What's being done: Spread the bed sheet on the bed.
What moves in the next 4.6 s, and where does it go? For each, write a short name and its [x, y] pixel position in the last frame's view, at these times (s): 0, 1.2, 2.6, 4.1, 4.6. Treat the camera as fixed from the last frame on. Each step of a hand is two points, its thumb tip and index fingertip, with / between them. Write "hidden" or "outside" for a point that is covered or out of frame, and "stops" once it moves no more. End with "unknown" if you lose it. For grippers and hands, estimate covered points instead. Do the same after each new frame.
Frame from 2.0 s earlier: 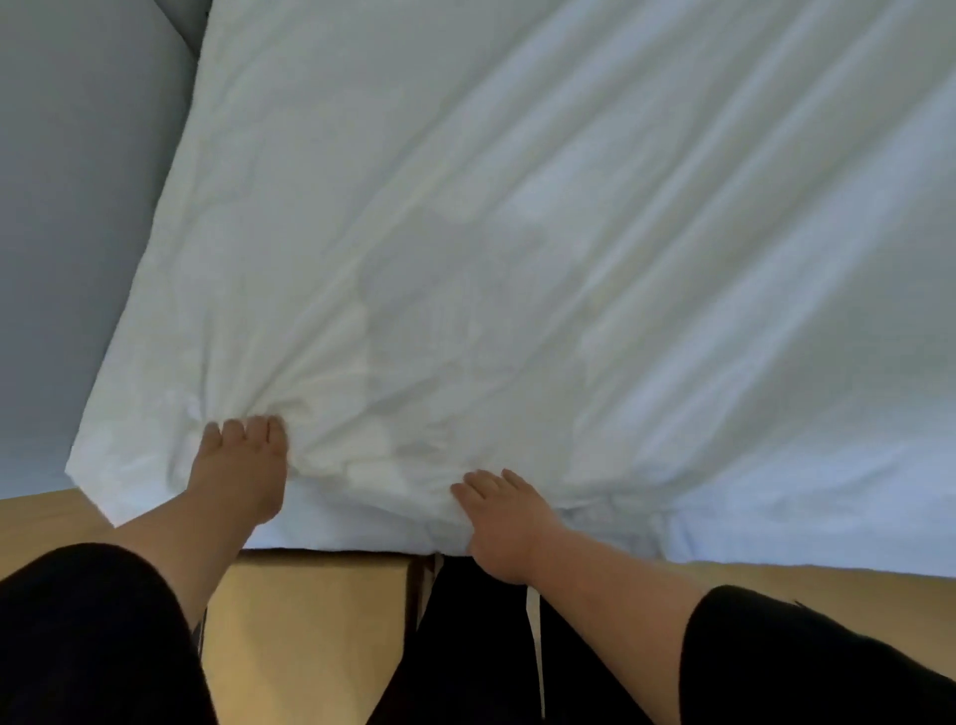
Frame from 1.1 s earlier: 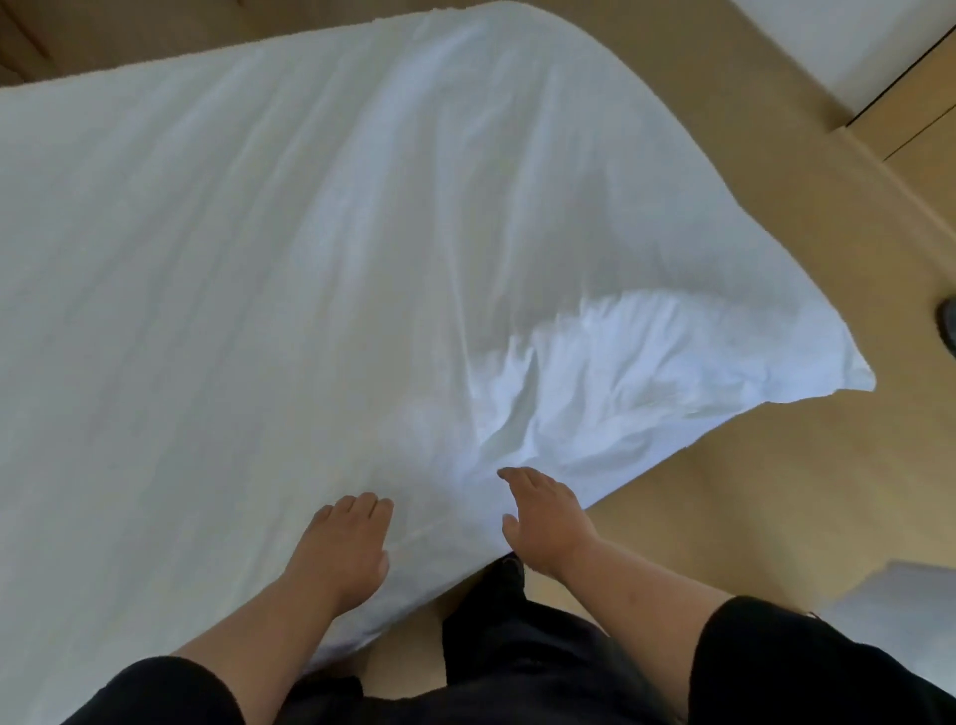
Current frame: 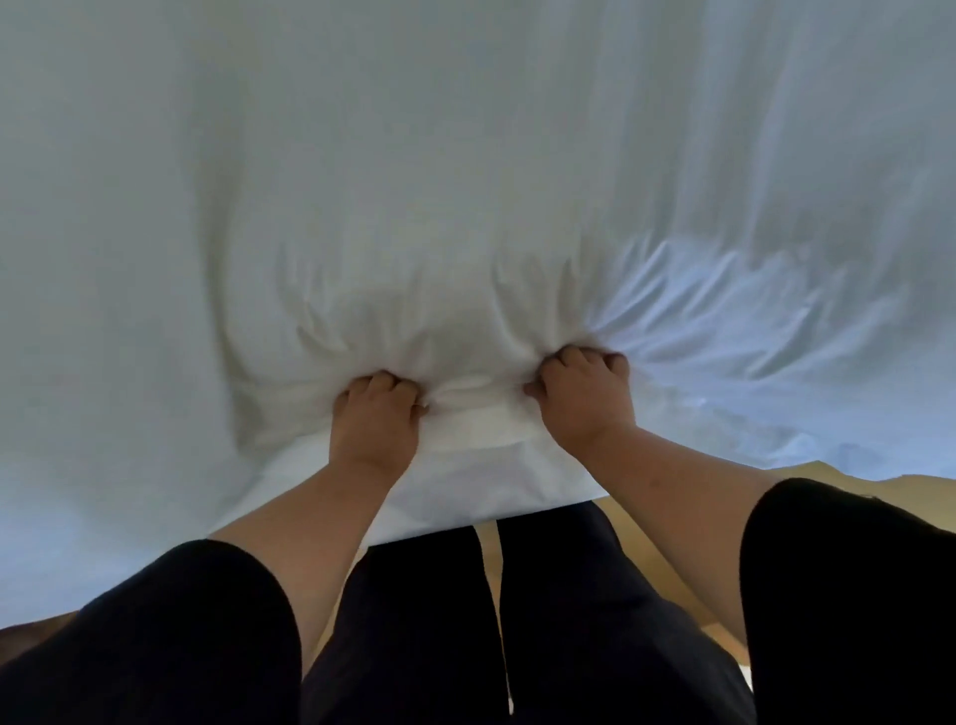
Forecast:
white bed sheet: [478, 224] [394, 23] [483, 172] [479, 66] [438, 83]
left hand: [415, 414]/[403, 412] [394, 201]/[333, 83] [465, 317]/[425, 338] [402, 126]/[391, 136] [456, 350]/[452, 357]
right hand: [530, 379]/[544, 374] [504, 183]/[540, 101] [575, 301]/[617, 320] [543, 259]/[546, 197] [686, 315]/[662, 296]

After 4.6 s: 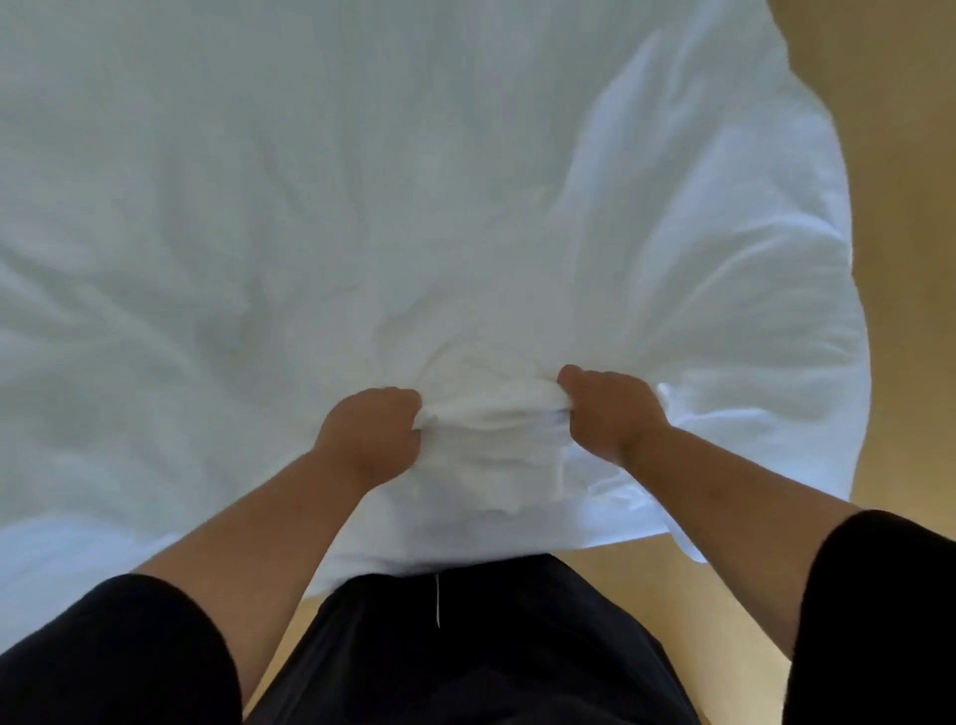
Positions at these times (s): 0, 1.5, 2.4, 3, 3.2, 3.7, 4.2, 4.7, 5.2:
white bed sheet: [418, 239] [674, 342] [620, 351] [232, 366] [201, 398] [169, 428] [158, 460] [47, 443] outside
left hand: [414, 419]/[411, 425] [753, 512]/[742, 508] [701, 588]/[697, 533] [255, 585]/[203, 511] [246, 601]/[227, 535] [132, 612]/[102, 553] [40, 692]/[72, 654] outside/[99, 677] outside
right hand: [586, 406]/[570, 391] [842, 486]/[829, 483] [739, 573]/[744, 509] [316, 543]/[328, 453] [348, 625]/[359, 518] [310, 570]/[296, 503] [292, 628]/[300, 622] [314, 674]/[328, 624] outside

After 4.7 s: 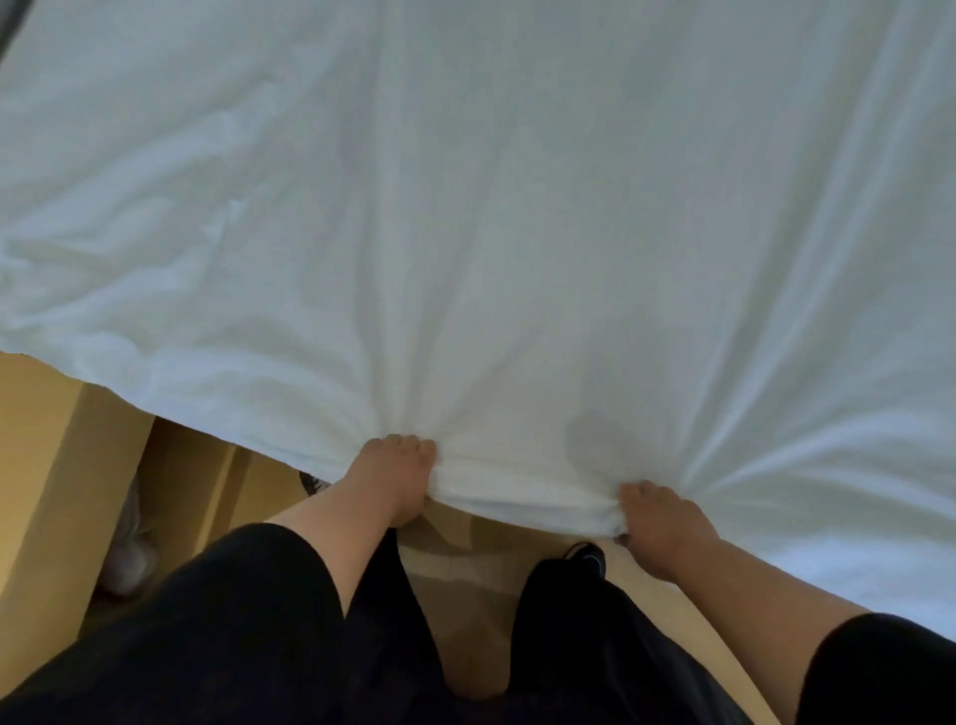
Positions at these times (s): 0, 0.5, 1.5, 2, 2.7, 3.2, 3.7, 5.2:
white bed sheet: [508, 239] [281, 97] [103, 71] [117, 141] [133, 94] [310, 99] [588, 203] outside
left hand: [420, 486]/[426, 452] [144, 294]/[164, 282] outside outside outside [149, 212]/[156, 206] [545, 379]/[560, 310] outside
right hand: [616, 534]/[625, 500] [272, 313]/[304, 288] [41, 128]/[93, 133] [6, 93]/[39, 109] outside/[5, 146] [207, 178]/[231, 150] [760, 399]/[815, 409] outside

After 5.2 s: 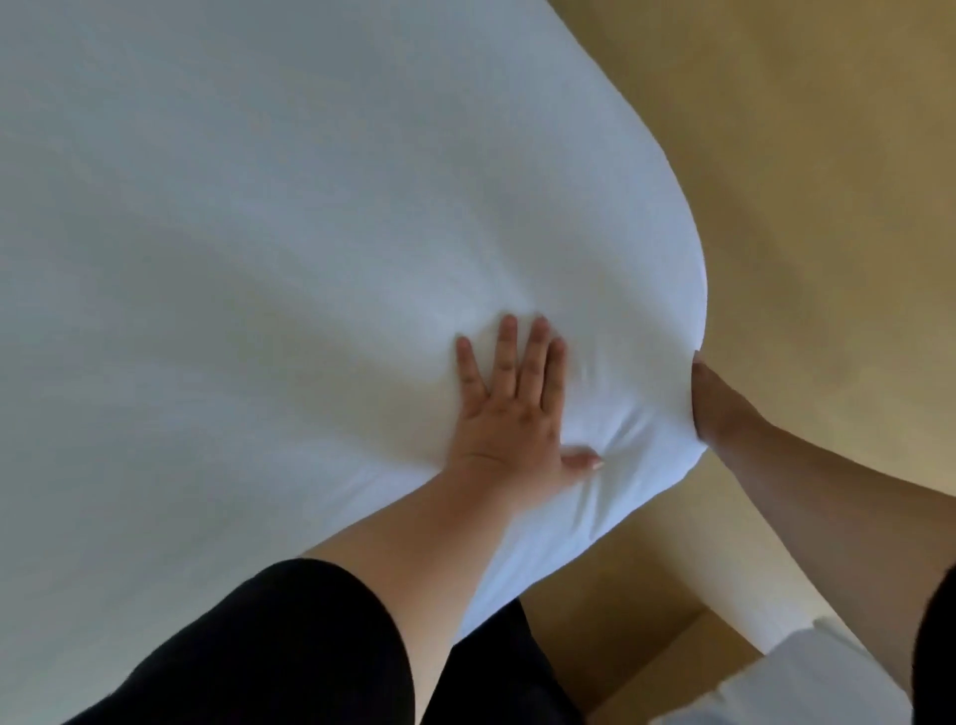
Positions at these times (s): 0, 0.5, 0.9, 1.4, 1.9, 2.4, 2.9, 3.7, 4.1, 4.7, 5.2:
white bed sheet: [299, 269] [126, 294] outside outside outside outside outside outside outside outside outside
left hand: [599, 444]/[551, 334] [372, 684]/[356, 554] outside unknown
right hand: [676, 356]/[660, 359] [504, 526]/[506, 445] outside unknown

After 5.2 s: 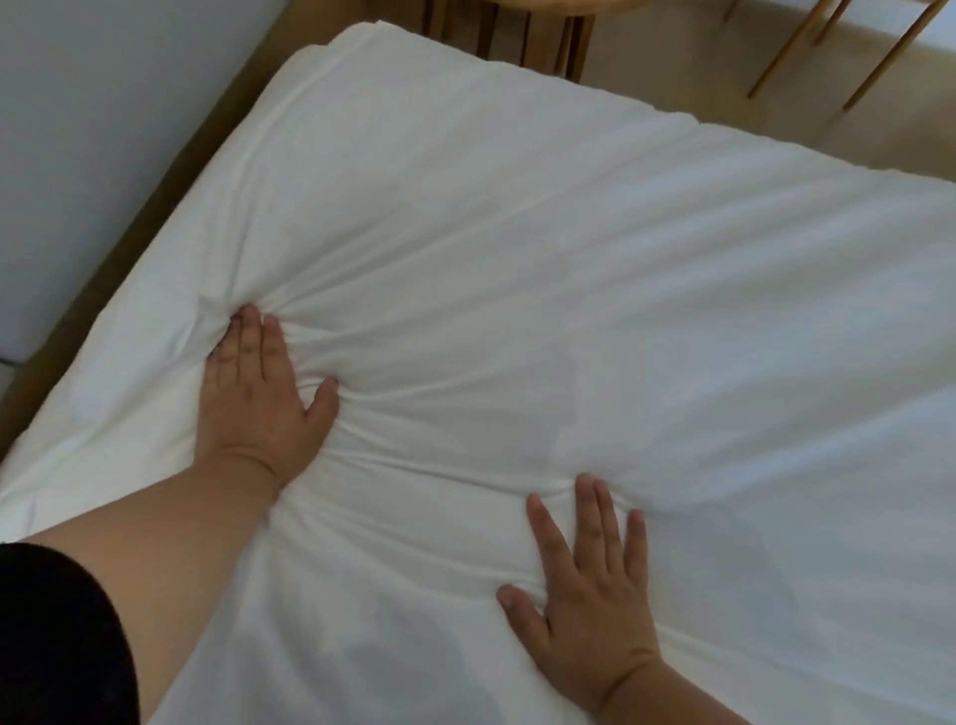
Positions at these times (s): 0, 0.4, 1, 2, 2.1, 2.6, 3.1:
white bed sheet: [553, 389] [438, 311] [390, 275] [399, 468] [361, 523] [378, 644] outside
left hand: [328, 377]/[261, 323] [331, 370]/[270, 327] [332, 370]/[276, 328] [234, 405]/[174, 344] [118, 476]/[74, 425] outside outside
right hand: [504, 592]/[537, 499] [402, 201]/[471, 172] [300, 128]/[317, 94] [400, 397]/[417, 331] [400, 398]/[416, 333] [335, 536]/[369, 461] unknown

